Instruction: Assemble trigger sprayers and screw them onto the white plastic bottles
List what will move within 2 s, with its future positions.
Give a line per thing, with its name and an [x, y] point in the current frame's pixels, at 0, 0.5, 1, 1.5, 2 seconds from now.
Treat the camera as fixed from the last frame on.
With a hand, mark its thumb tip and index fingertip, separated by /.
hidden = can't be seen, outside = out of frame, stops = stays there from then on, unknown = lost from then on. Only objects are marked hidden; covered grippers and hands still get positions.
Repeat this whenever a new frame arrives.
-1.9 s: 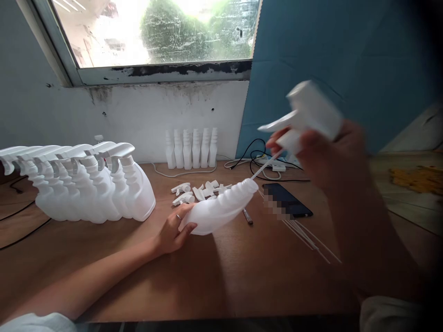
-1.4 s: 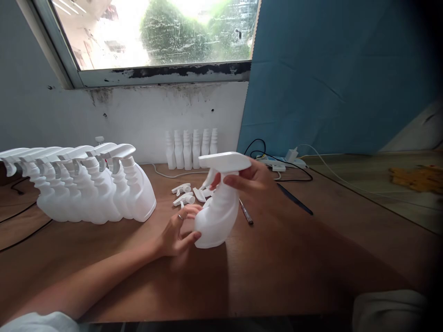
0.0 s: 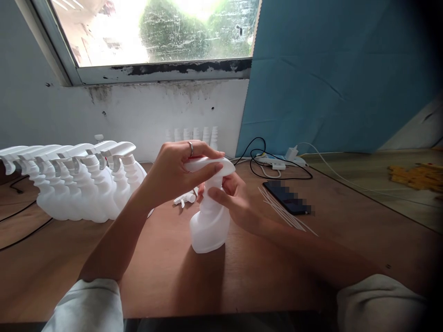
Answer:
right hand: [211, 186]/[206, 185] [210, 187]/[209, 178] [210, 185]/[205, 184] [204, 187]/[206, 189] [205, 195]/[200, 197]

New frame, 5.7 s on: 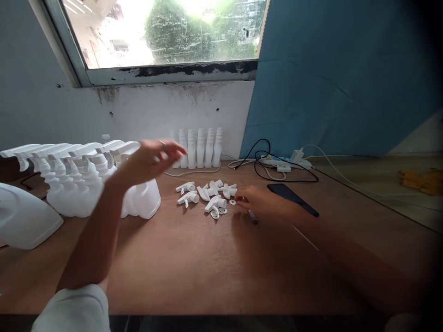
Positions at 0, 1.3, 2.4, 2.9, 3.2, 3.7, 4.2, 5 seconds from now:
white trigger sprayer: [186, 187] [221, 227] [219, 241] stops
left hand: [184, 163]/[191, 161] [223, 223]/[224, 213] [219, 240]/[219, 226] [219, 240]/[221, 231] [220, 239]/[221, 232] [221, 238]/[221, 233] [221, 238]/[225, 229] [222, 239]/[226, 224]
right hand: [238, 201]/[237, 206] [235, 197]/[230, 199] [227, 234]/[222, 233] [227, 233]/[222, 232] [225, 232]/[222, 232] [228, 231]/[220, 233] [287, 208]/[300, 210] [293, 210]/[299, 215]

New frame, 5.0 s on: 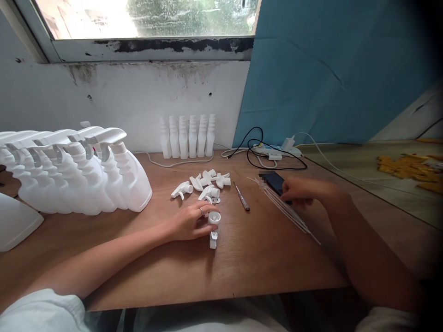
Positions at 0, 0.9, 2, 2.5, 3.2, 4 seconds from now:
white trigger sprayer: [214, 230] [214, 229] [214, 229] [214, 231] [214, 229] [237, 236]
thin white dip tube: hidden [295, 222] [250, 173] [231, 169] [227, 168] [202, 188]
left hand: [215, 227]/[220, 213] [215, 228]/[219, 213] [214, 228]/[220, 213] [216, 230]/[221, 214] [211, 218]/[216, 209] [170, 149]/[162, 143]
right hand: [285, 197]/[291, 201] [284, 211]/[291, 213] [238, 185]/[238, 187] [216, 211]/[217, 214] [215, 210]/[217, 215] [222, 210]/[224, 213]

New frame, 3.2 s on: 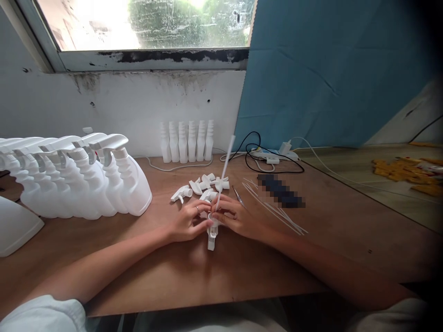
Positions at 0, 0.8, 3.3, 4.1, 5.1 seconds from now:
white plastic bottle: [165, 144] [165, 143] [211, 202] [219, 209] [204, 216]
white trigger sprayer: [213, 232] [235, 240] [255, 118] [216, 156] [205, 160]
thin white dip tube: [224, 172] [200, 192] [243, 159] hidden hidden
left hand: [210, 222]/[214, 213] [170, 154]/[161, 148] [193, 221]/[196, 201] [202, 167]/[202, 132] [203, 158]/[202, 154]
right hand: [213, 214]/[215, 219] [221, 214]/[222, 217] [263, 82]/[246, 118] [219, 149]/[222, 174] [199, 182]/[198, 166]

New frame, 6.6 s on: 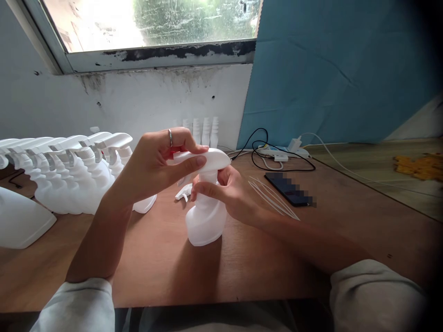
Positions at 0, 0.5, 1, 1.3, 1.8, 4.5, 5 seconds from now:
white plastic bottle: [206, 218] [207, 219] [206, 218] [206, 217] [214, 216] [37, 224] [37, 224]
left hand: [209, 161]/[194, 163] [208, 163]/[195, 166] [207, 163]/[194, 167] [207, 163]/[196, 165] [160, 122]/[161, 106] [154, 154]/[151, 142] [192, 197]/[196, 188]
right hand: [200, 184]/[199, 179] [201, 185]/[196, 183] [199, 183]/[198, 185] [196, 184]/[197, 184] [210, 191]/[201, 185] [223, 193]/[225, 198] [220, 203]/[223, 204]

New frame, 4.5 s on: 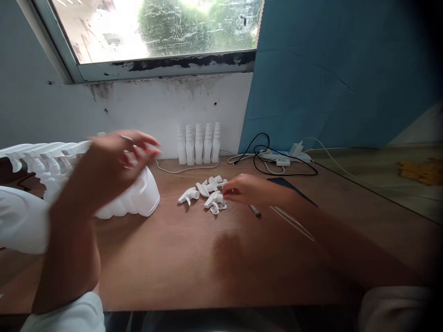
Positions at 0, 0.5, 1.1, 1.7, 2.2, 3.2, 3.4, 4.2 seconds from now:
white trigger sprayer: [190, 195] [193, 196] [212, 224] [210, 223] [211, 226] stops
left hand: [161, 159]/[158, 148] [195, 201]/[199, 192] [214, 227]/[218, 219] [211, 229]/[212, 217] [212, 231]/[215, 224] [212, 227]/[217, 224] [212, 229]/[217, 223] [210, 229]/[213, 221]
right hand: [226, 197]/[227, 202] [223, 208]/[226, 208] [223, 222]/[216, 218] [222, 227]/[217, 223] [221, 228]/[215, 226] [222, 226]/[218, 226] [221, 227]/[217, 225] [282, 216]/[290, 214]

